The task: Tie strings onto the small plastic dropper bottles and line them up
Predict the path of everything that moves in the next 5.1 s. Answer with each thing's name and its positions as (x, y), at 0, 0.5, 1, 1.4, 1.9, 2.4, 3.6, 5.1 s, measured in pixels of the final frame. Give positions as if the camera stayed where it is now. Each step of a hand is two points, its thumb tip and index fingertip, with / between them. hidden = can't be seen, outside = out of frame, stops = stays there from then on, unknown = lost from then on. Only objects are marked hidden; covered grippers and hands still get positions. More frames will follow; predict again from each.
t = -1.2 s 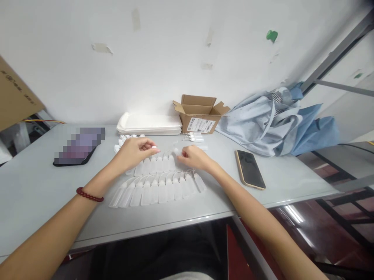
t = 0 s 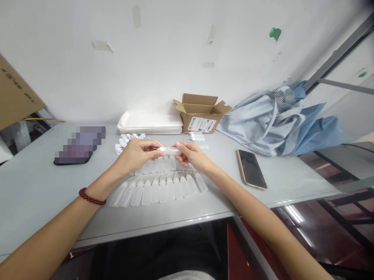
small translucent dropper bottle: (172, 151) (173, 149) (173, 147) (174, 148) (174, 149) (173, 145) (173, 149) (188, 135)
small white bottle cap: (162, 149) (162, 147) (163, 147) (164, 148) (164, 148) (164, 145) (164, 148) (181, 134)
left hand: (167, 152)/(165, 153) (166, 146)/(164, 157) (166, 145)/(165, 157) (168, 151)/(168, 150) (169, 151)/(168, 153) (166, 144)/(165, 154) (169, 151)/(165, 157) (131, 147)/(126, 149)
right hand: (175, 143)/(174, 152) (176, 140)/(175, 147) (178, 138)/(176, 146) (178, 138)/(176, 147) (178, 138)/(177, 147) (176, 145)/(175, 142) (177, 144)/(180, 153) (192, 132)/(193, 136)

